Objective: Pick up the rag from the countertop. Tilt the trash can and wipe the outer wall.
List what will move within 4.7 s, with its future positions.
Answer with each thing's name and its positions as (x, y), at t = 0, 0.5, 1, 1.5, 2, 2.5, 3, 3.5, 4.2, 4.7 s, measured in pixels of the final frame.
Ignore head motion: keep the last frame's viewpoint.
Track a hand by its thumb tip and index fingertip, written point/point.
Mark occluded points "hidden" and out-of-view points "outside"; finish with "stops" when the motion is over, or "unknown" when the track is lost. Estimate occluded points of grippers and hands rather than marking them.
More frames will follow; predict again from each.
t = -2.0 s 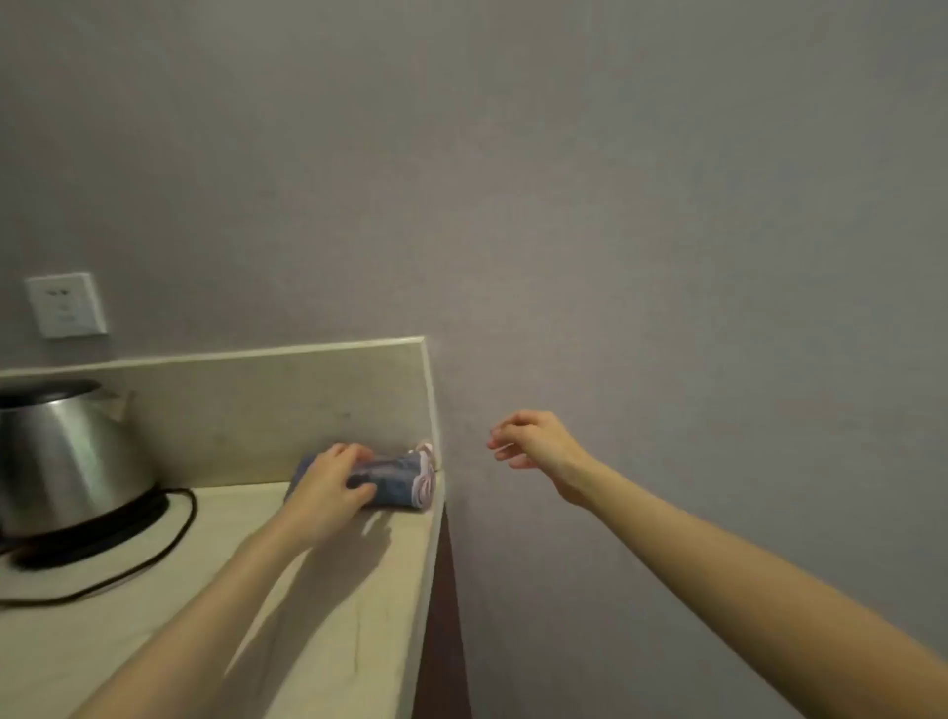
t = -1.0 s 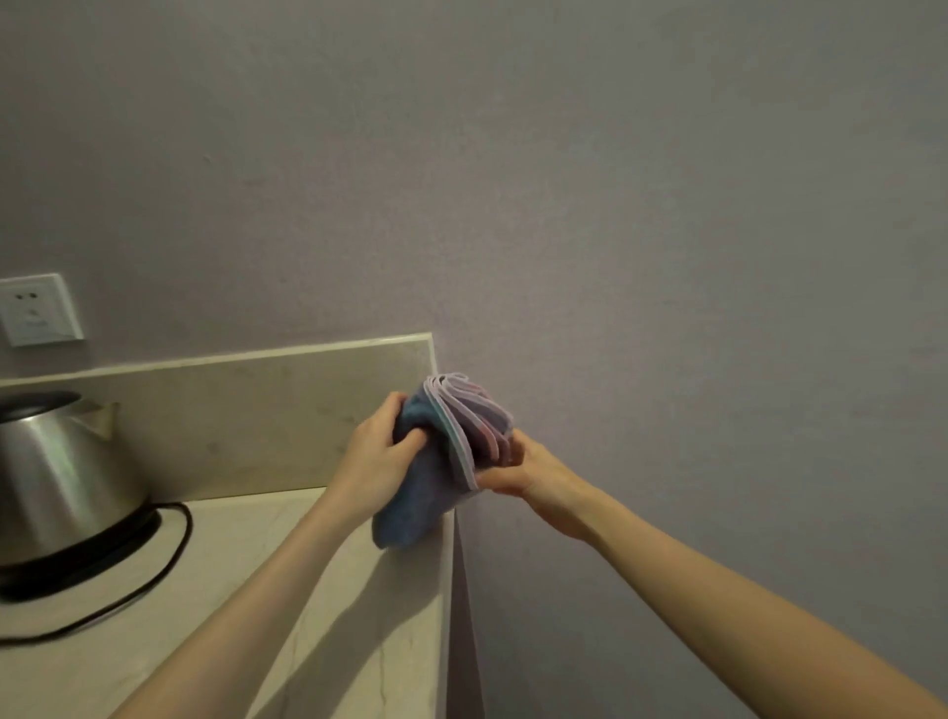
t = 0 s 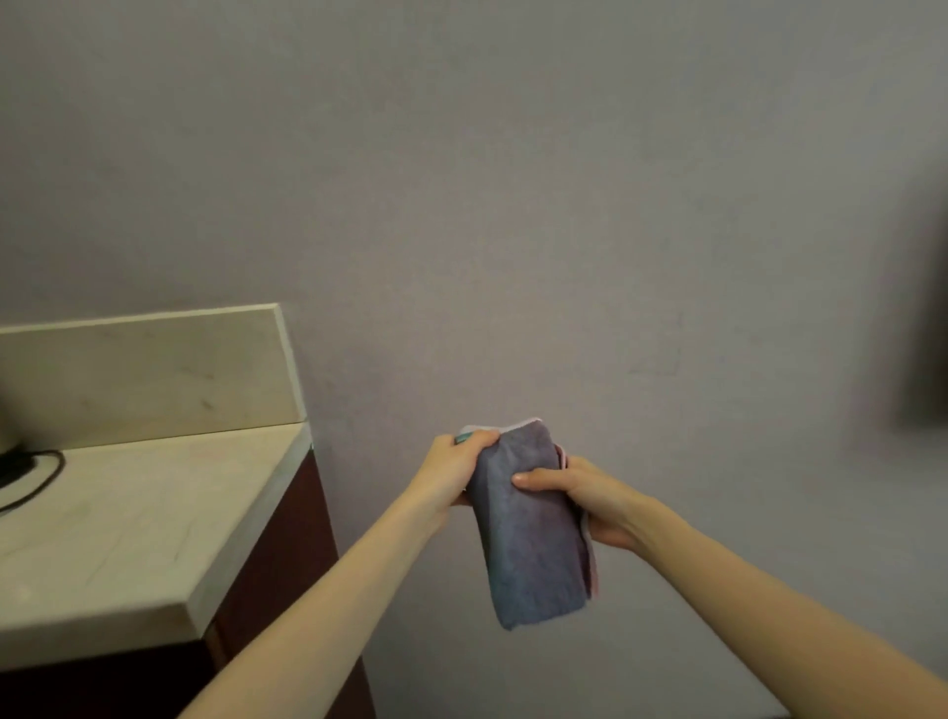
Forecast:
purple-blue rag with pink trim: (529, 522) (519, 520) (481, 524) (520, 639) outside outside outside outside outside outside
left hand: (496, 433)/(501, 439) (471, 437)/(481, 437) (423, 482)/(434, 485) (439, 636)/(445, 641) outside outside outside outside outside outside
right hand: (507, 488)/(502, 473) (492, 487)/(497, 484) (459, 492)/(468, 493) (503, 606)/(509, 604) (532, 715)/(538, 716) outside outside outside outside outside

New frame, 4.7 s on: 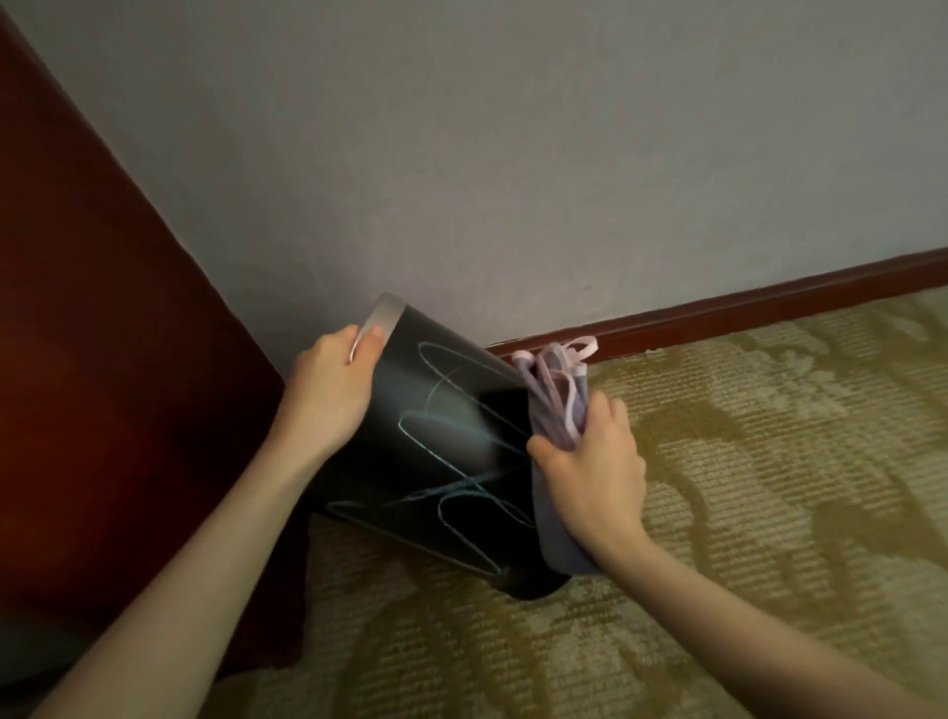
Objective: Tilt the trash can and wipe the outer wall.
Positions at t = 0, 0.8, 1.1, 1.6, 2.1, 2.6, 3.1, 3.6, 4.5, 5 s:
purple-blue rag with pink trim: (557, 427) (590, 402) (582, 379) (567, 408) (585, 398) (552, 360) (531, 418) (545, 378) (514, 350) (503, 425)
black trash can with silver rim: (444, 449) (482, 450) (467, 448) (457, 447) (485, 458) (474, 447) (468, 447) (480, 450) (457, 448) (447, 450)
left hand: (371, 317)/(371, 359) (415, 336)/(396, 392) (404, 315)/(393, 365) (406, 325)/(384, 373) (438, 354)/(431, 391) (418, 314)/(406, 356) (422, 324)/(415, 362) (422, 345)/(417, 379) (383, 320)/(377, 361) (374, 327)/(382, 363)
right hand: (530, 432)/(567, 421) (561, 375)/(586, 366) (566, 382)/(590, 382) (546, 416)/(577, 414) (552, 373)/(579, 365) (533, 360)/(565, 356) (501, 428)/(539, 412) (522, 342)/(539, 344) (495, 353)/(527, 352) (487, 448)/(512, 417)

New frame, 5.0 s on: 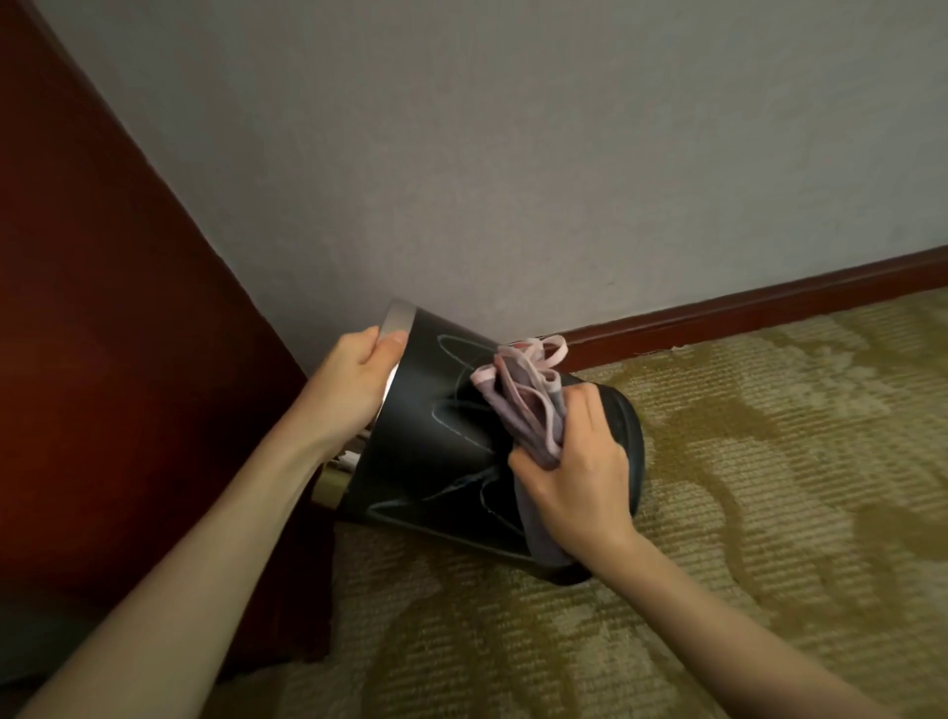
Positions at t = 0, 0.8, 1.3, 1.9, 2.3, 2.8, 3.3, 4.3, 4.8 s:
purple-blue rag with pink trim: (530, 422) (606, 379) (586, 373) (517, 421) (552, 359) (542, 356) (517, 357) (550, 350) (529, 351)
black trash can with silver rim: (474, 448) (491, 448) (477, 439) (481, 441) (504, 448) (495, 453) (484, 444) (496, 462) (494, 462)
left hand: (400, 325)/(408, 361) (413, 337)/(406, 372) (394, 319)/(404, 359) (410, 317)/(408, 357) (463, 329)/(443, 375) (422, 343)/(416, 383) (424, 315)/(425, 350) (447, 373)/(461, 407) (457, 367)/(458, 414)
right hand: (514, 446)/(539, 414) (588, 354)/(614, 350) (582, 350)/(608, 349) (494, 441)/(524, 407) (534, 318)/(556, 319) (520, 319)/(543, 305) (491, 368)/(524, 355) (522, 323)/(543, 324) (506, 316)/(519, 321)

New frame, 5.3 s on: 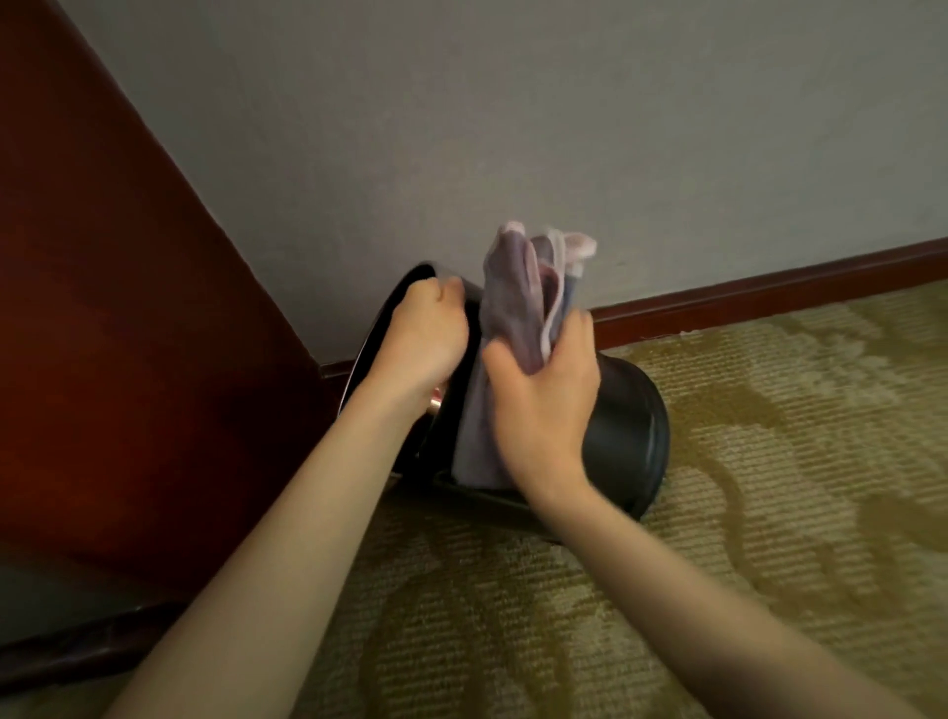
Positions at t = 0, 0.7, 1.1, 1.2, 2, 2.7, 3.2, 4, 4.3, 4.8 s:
purple-blue rag with pink trim: (518, 329) (523, 295) (530, 292) (535, 295) (622, 374) (542, 318) (620, 368) (577, 329) (643, 367) (521, 308)
black trash can with silver rim: (496, 412) (514, 436) (517, 436) (520, 435) (514, 435) (514, 430) (507, 429) (513, 410) (502, 409) (499, 404)
left hand: (452, 279)/(470, 315) (498, 345)/(496, 388) (505, 344)/(498, 393) (508, 343)/(497, 390) (445, 316)/(461, 350) (460, 315)/(470, 348) (435, 308)/(447, 337) (462, 278)/(481, 293) (432, 274)/(449, 295) (437, 273)/(458, 282)
right hand: (489, 341)/(521, 323) (493, 265)/(506, 265) (501, 266)/(518, 267) (509, 267)/(525, 270) (606, 335)/(632, 335) (539, 292)/(538, 284) (621, 337)/(624, 328) (579, 329)/(593, 323) (641, 367)/(659, 359) (519, 312)/(538, 302)

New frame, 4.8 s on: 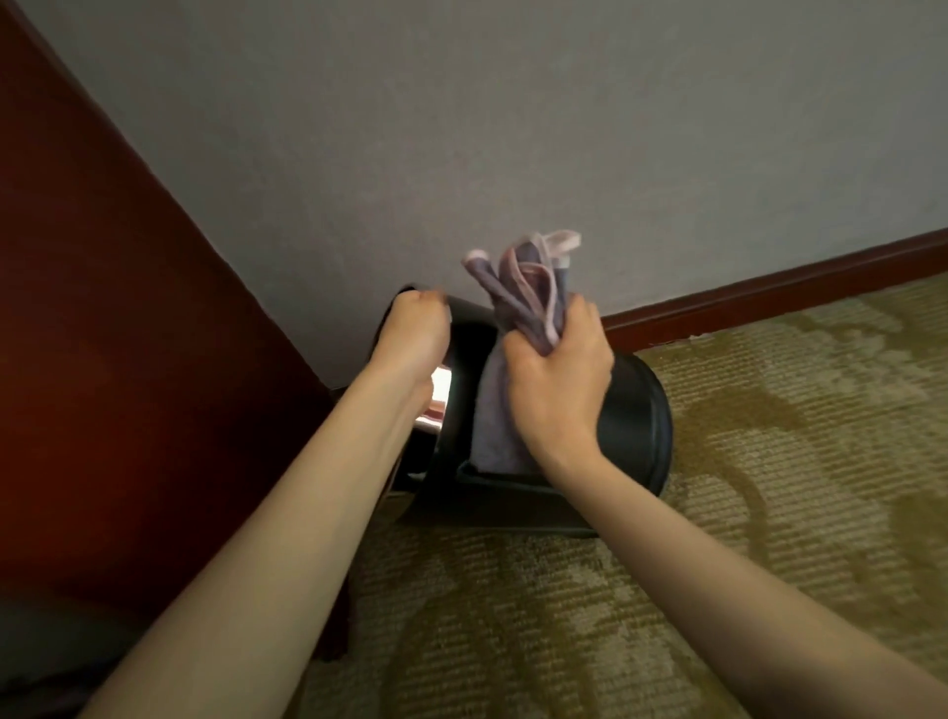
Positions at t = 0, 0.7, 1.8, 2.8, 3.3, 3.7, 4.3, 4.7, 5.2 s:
purple-blue rag with pink trim: (518, 326) (612, 344) (660, 370) (606, 433) (617, 368) (603, 351) (570, 379) (546, 423) (551, 350)
black trash can with silver rim: (504, 422) (492, 399) (511, 427) (490, 419) (512, 429) (509, 435) (502, 429) (492, 424) (506, 430)
left hand: (435, 296)/(456, 303) (392, 404)/(409, 447) (457, 372)/(433, 458) (391, 310)/(384, 381) (426, 342)/(416, 411) (404, 360)/(402, 421) (399, 331)/(404, 401) (390, 331)/(399, 402) (418, 344)/(419, 417)
right hand: (516, 330)/(535, 319) (610, 350)/(627, 335) (658, 365)/(671, 355) (590, 455)/(633, 431) (611, 361)/(638, 346) (583, 324)/(606, 317) (562, 390)/(594, 376) (534, 441)/(570, 413) (543, 340)/(572, 338)

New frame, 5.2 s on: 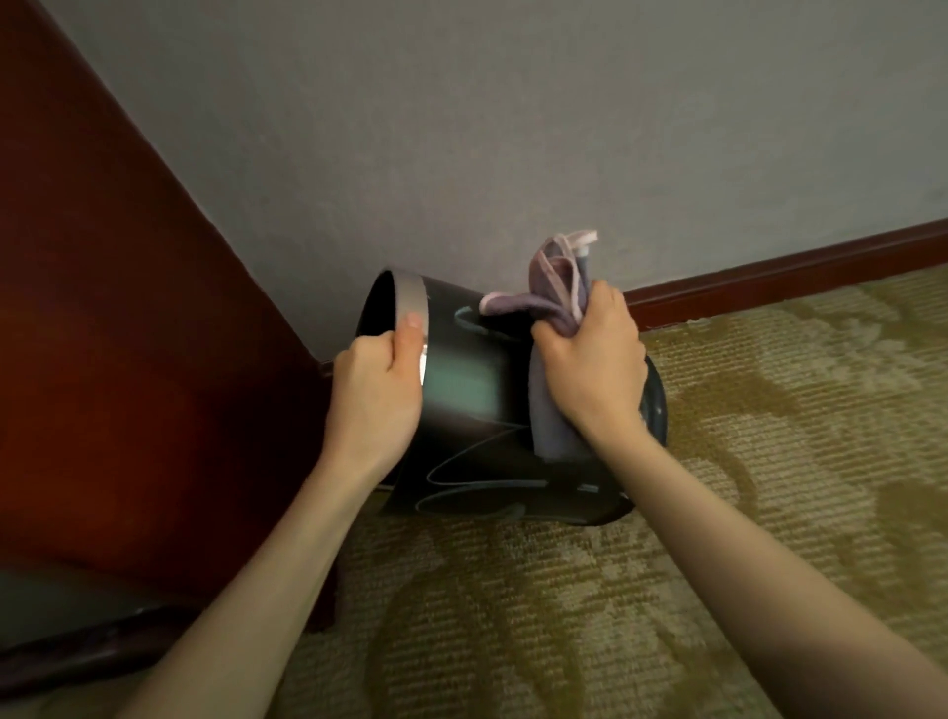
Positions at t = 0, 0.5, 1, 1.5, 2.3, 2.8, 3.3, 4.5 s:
purple-blue rag with pink trim: (550, 323) (548, 305) (550, 293) (532, 358) (530, 282) (503, 262) (502, 309) (607, 319)
black trash can with silver rim: (501, 403) (504, 400) (507, 391) (503, 389) (504, 390) (507, 393) (507, 380) (498, 392)
left hand: (412, 311)/(411, 387) (434, 313)/(426, 389) (436, 272)/(430, 346) (445, 266)/(450, 321) (465, 289)/(452, 357) (437, 266)/(450, 319) (462, 287)/(464, 263) (397, 289)/(405, 345)
right hand: (542, 313)/(572, 312) (533, 273)/(555, 273) (545, 290)/(576, 293) (514, 364)/(556, 345) (501, 253)/(529, 247) (493, 260)/(525, 257) (482, 317)/(515, 304) (594, 294)/(619, 289)

